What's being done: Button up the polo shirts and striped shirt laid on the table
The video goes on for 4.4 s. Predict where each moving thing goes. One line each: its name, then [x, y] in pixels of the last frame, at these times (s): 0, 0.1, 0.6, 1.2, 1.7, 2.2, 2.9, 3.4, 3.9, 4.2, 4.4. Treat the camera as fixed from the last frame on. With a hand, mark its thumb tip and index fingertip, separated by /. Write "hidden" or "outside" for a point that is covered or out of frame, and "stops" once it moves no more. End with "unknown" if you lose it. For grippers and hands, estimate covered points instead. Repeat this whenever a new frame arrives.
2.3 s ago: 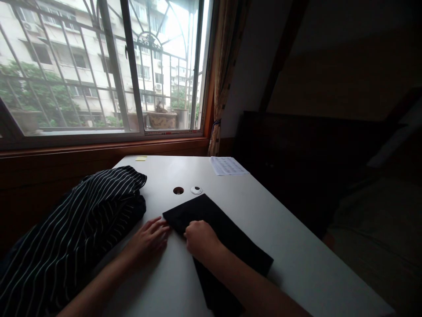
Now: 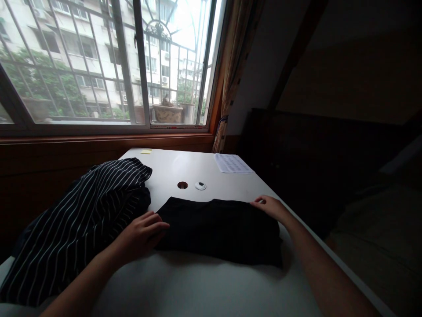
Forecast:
black polo shirt with gray sleeve stripes: [216, 230] [216, 229] [229, 232] [226, 233] [224, 231] [210, 238] [211, 240] [213, 243] [208, 243] [203, 248] [202, 249]
left hand: [163, 231]/[171, 228] [167, 243]/[176, 237] [164, 232]/[173, 219] [168, 231]/[175, 227] [170, 231]/[177, 217] [168, 239]/[184, 236] [153, 224]/[164, 225] [160, 223]/[168, 220] [171, 255]/[178, 259] [153, 225]/[153, 233] [148, 218]/[148, 224]
right hand: [253, 203]/[256, 204] [253, 209]/[255, 203] [275, 225]/[273, 220] [236, 215]/[233, 206] [227, 212]/[223, 211] [208, 271]/[193, 259] [234, 220]/[233, 219] [260, 209]/[258, 207] [235, 262]/[230, 249] [230, 266]/[226, 266] [229, 265]/[223, 254]

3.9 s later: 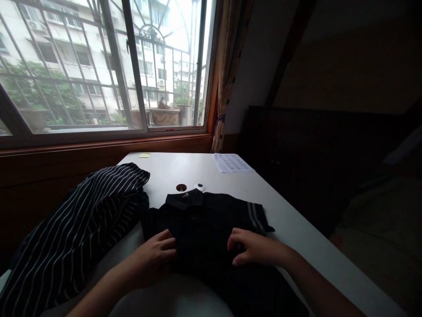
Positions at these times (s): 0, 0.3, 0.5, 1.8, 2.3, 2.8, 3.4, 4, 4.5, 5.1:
black polo shirt with gray sleeve stripes: [206, 247] [200, 252] [199, 253] [199, 257] [199, 258] [199, 250] [196, 245] [195, 243] [194, 240] [194, 239]
left hand: [169, 261]/[177, 265] [151, 231]/[151, 239] [145, 223]/[146, 230] [167, 254]/[168, 260] [179, 217]/[184, 217] [193, 212]/[197, 209] [194, 214]/[194, 212] [193, 212]/[194, 212] [193, 214]/[195, 213] [193, 208]/[192, 208]
right hand: [235, 265]/[230, 252] [230, 270]/[226, 269] [229, 268]/[223, 257] [199, 215]/[193, 206] [202, 210]/[197, 209] [206, 209]/[201, 209] [200, 211]/[197, 209] [200, 216]/[198, 214] [201, 213]/[198, 213] [202, 209]/[202, 209]

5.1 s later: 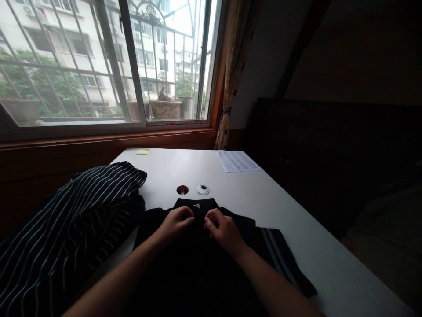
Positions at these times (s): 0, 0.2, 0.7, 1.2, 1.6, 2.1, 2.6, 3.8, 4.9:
right hand: [207, 220]/[207, 221] [205, 224]/[204, 223] [210, 220]/[205, 215] [211, 218]/[206, 216] [207, 222]/[204, 218] [202, 229]/[198, 224] [201, 227]/[198, 223] [202, 225]/[196, 220] [205, 224]/[200, 222]

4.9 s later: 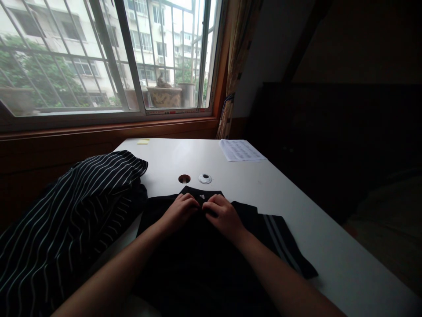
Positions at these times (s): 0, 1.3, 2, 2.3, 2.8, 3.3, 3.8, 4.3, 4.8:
left hand: [197, 209]/[200, 208] [192, 205]/[195, 202] [193, 204]/[196, 203] [187, 208]/[198, 205] [196, 211]/[198, 207] [195, 203]/[193, 203] [193, 204]/[194, 199] [201, 220]/[200, 217] [199, 215]/[195, 216]
right hand: [208, 211]/[202, 209] [213, 206]/[208, 204] [214, 206]/[210, 203] [214, 206]/[209, 203] [213, 207]/[211, 204] [215, 205]/[209, 202] [218, 200]/[212, 194] [213, 201]/[213, 193] [208, 212]/[209, 211]

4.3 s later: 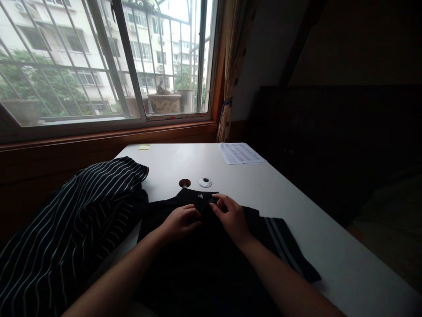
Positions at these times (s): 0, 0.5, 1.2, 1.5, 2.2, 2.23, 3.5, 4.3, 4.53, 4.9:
left hand: [202, 224]/[200, 221] [199, 219]/[196, 220] [199, 224]/[194, 221] [199, 221]/[196, 220] [197, 221]/[193, 220] [197, 221]/[193, 220] [199, 223]/[193, 218] [198, 219]/[197, 216] [192, 213]/[199, 205] [194, 213]/[196, 211]
right hand: [213, 205]/[212, 196] [208, 216]/[209, 215] [202, 224]/[204, 221] [202, 224]/[204, 218] [202, 224]/[204, 221] [202, 224]/[204, 221] [203, 223]/[206, 222] [210, 216]/[202, 206] [210, 215]/[203, 212] [212, 211]/[205, 208]

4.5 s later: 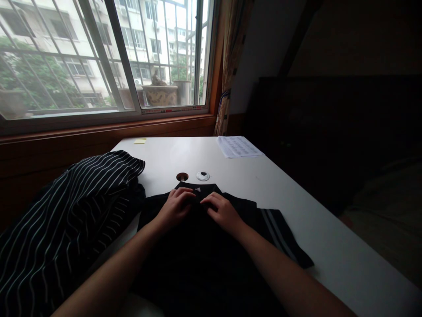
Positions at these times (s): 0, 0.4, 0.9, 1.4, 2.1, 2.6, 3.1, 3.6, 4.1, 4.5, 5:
left hand: [190, 206]/[197, 198] [192, 206]/[194, 204] [189, 201]/[190, 200] [186, 196]/[188, 196] [183, 193]/[184, 194] [179, 191]/[180, 191] [180, 193]/[181, 188] [184, 202]/[188, 201] [201, 221]/[201, 218] [201, 222]/[198, 220] [199, 224]/[192, 221]
right hand: [208, 208]/[201, 205] [210, 204]/[203, 201] [211, 202]/[206, 199] [211, 199]/[209, 197] [216, 195]/[215, 194] [220, 192]/[220, 191] [221, 195]/[216, 188] [209, 218]/[196, 213] [207, 205]/[202, 203] [208, 204]/[201, 202] [210, 219]/[204, 221]

